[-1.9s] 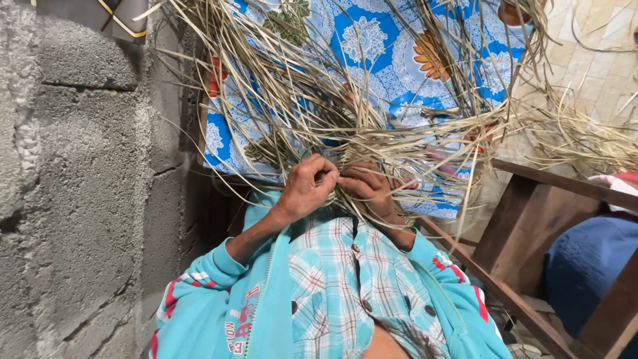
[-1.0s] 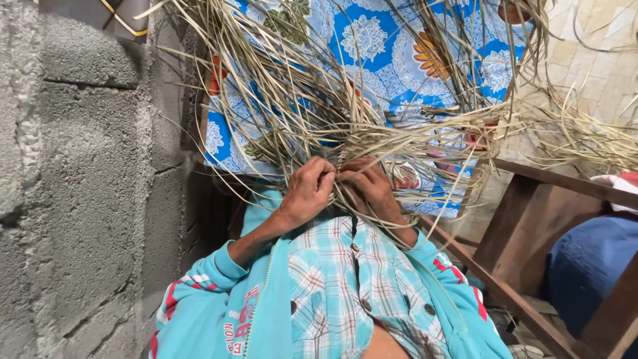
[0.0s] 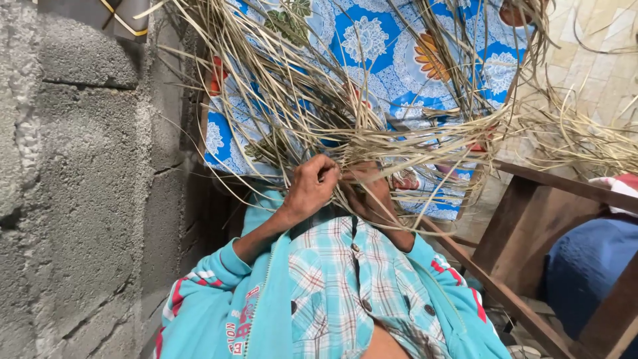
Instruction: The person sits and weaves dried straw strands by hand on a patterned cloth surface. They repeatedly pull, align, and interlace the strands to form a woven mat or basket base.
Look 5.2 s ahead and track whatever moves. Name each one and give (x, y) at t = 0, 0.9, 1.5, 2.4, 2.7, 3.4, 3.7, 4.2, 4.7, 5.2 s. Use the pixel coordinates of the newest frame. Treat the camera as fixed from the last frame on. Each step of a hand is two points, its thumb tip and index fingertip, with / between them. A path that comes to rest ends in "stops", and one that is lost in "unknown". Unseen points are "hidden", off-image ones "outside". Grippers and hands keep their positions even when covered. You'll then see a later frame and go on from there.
partly woven straw piece with long loose strands: (350, 152) (350, 150) (351, 148) (350, 149) (340, 143) (324, 135) (322, 134) (327, 134) (335, 140) (333, 144)
left hand: (335, 169)/(337, 168) (332, 162)/(335, 166) (337, 164)/(334, 164) (342, 158)/(341, 160) (328, 146)/(323, 141) (308, 140)/(306, 134) (314, 144)/(315, 141) (317, 140)/(316, 149) (321, 147)/(305, 150) (312, 151)/(305, 155)
right hand: (340, 180)/(338, 175) (350, 184)/(350, 170) (473, 171)/(456, 151) (355, 174)/(353, 170) (343, 159)/(339, 150) (317, 150)/(313, 144) (319, 144)/(310, 136) (326, 162)/(330, 164) (451, 156)/(452, 152) (427, 177)/(422, 188)

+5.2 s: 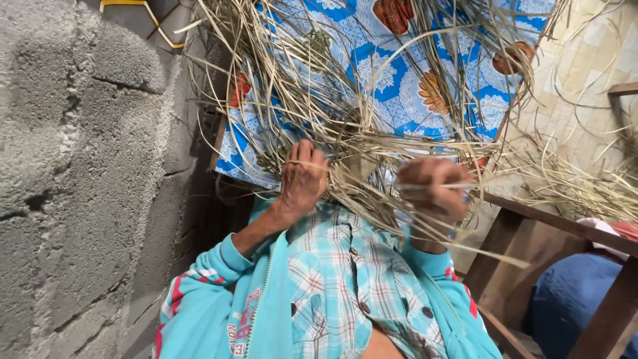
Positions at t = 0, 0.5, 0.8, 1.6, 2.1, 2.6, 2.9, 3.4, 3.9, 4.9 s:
partly woven straw piece with long loose strands: (349, 155) (349, 160) (351, 160) (349, 159) (348, 158) (350, 156) (351, 155) (354, 161) (359, 162) (364, 161)
left hand: (326, 161)/(319, 164) (329, 171)/(328, 173) (330, 172)/(331, 174) (332, 178)/(331, 182) (331, 174)/(335, 176) (335, 180)/(335, 179) (332, 175)/(335, 175) (337, 174)/(336, 176) (340, 177)/(338, 177) (344, 170)/(342, 171)
right hand: (436, 187)/(431, 196) (351, 189)/(358, 170) (339, 181)/(340, 172) (339, 179)/(339, 173) (338, 182)/(340, 178) (341, 173)/(342, 168) (347, 169)/(346, 164) (353, 182)/(352, 178) (353, 180)/(356, 177) (412, 211)/(399, 203)

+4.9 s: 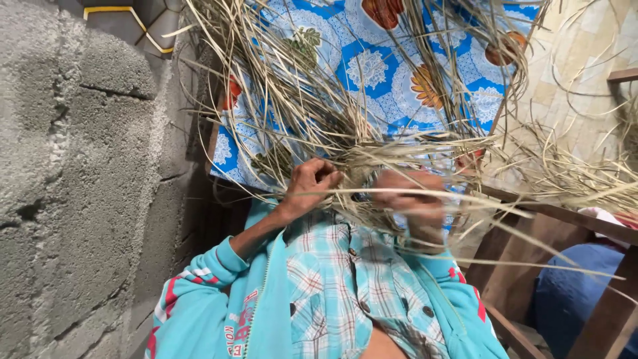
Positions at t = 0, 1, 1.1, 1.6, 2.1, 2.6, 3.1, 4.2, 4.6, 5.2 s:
left hand: (337, 170)/(335, 171) (334, 165)/(326, 176) (334, 162)/(330, 176) (348, 165)/(340, 181) (339, 171)/(338, 167) (341, 172)/(339, 172) (345, 167)/(340, 171) (329, 176)/(326, 180) (333, 178)/(330, 182) (339, 178)/(343, 178)
right hand: (402, 209)/(389, 201) (371, 192)/(368, 200) (428, 193)/(420, 209) (354, 177)/(352, 171) (344, 172)/(343, 173) (341, 171)/(343, 170) (497, 230)/(475, 223) (346, 190)/(352, 175) (339, 180)/(338, 168) (339, 198)/(339, 188)

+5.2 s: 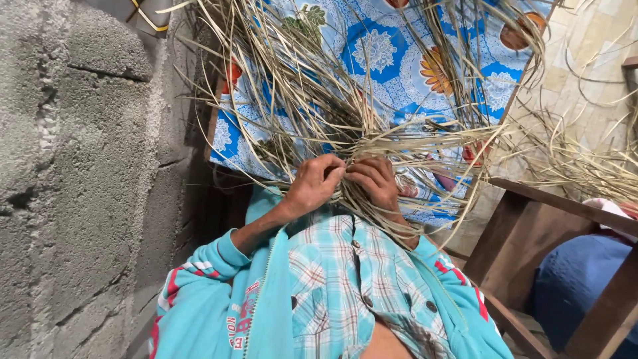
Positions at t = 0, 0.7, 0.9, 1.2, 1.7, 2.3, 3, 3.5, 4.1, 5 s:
right hand: (345, 188)/(345, 177) (349, 176)/(349, 170) (362, 193)/(357, 162) (360, 170)/(356, 164) (361, 160)/(363, 157) (356, 182)/(359, 178) (366, 176)/(367, 176) (554, 244)/(490, 224) (355, 168)/(351, 156) (409, 212)/(400, 211)

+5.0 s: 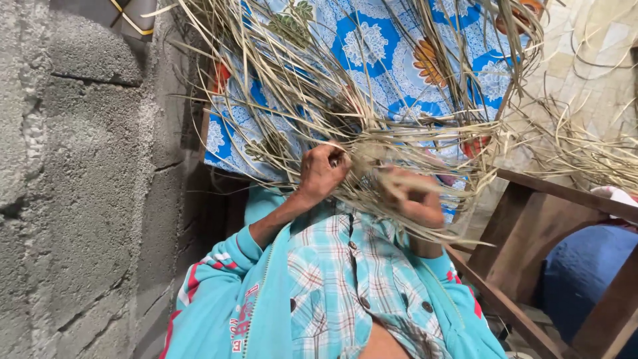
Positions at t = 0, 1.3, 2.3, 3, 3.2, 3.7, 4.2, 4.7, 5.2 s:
left hand: (346, 159)/(346, 160) (335, 170)/(333, 172) (335, 176)/(342, 181) (343, 178)/(344, 177) (341, 182)/(345, 181) (344, 171)/(349, 172) (344, 174)/(345, 171) (341, 169)/(345, 167) (350, 163)/(351, 167)
right hand: (401, 207)/(393, 206) (357, 188)/(351, 172) (344, 187)/(341, 180) (349, 197)/(344, 185) (349, 181)/(349, 176) (350, 180)/(351, 176) (354, 167)/(354, 165) (358, 188)/(353, 176) (356, 190)/(363, 176)

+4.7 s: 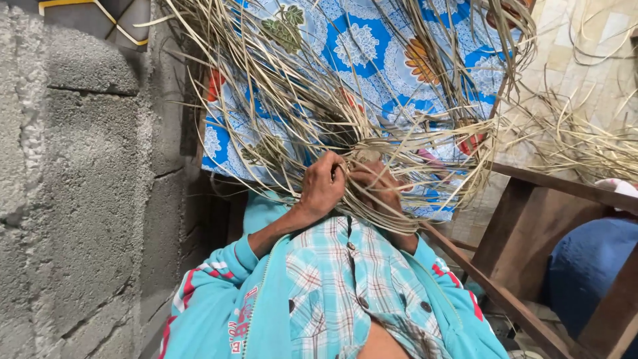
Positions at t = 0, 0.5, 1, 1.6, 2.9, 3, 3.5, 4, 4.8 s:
left hand: (337, 169)/(341, 167) (345, 163)/(347, 167) (354, 164)/(354, 166) (344, 166)/(347, 161) (343, 162)/(343, 165) (341, 162)/(342, 165) (351, 163)/(335, 166) (343, 165)/(334, 164) (338, 171)/(338, 173)
right hand: (354, 187)/(349, 175) (351, 189)/(358, 175) (373, 187)/(382, 161) (349, 165)/(342, 152) (349, 174)/(356, 170) (353, 182)/(360, 180) (554, 237)/(520, 233) (447, 226)/(441, 214) (355, 192)/(354, 187)

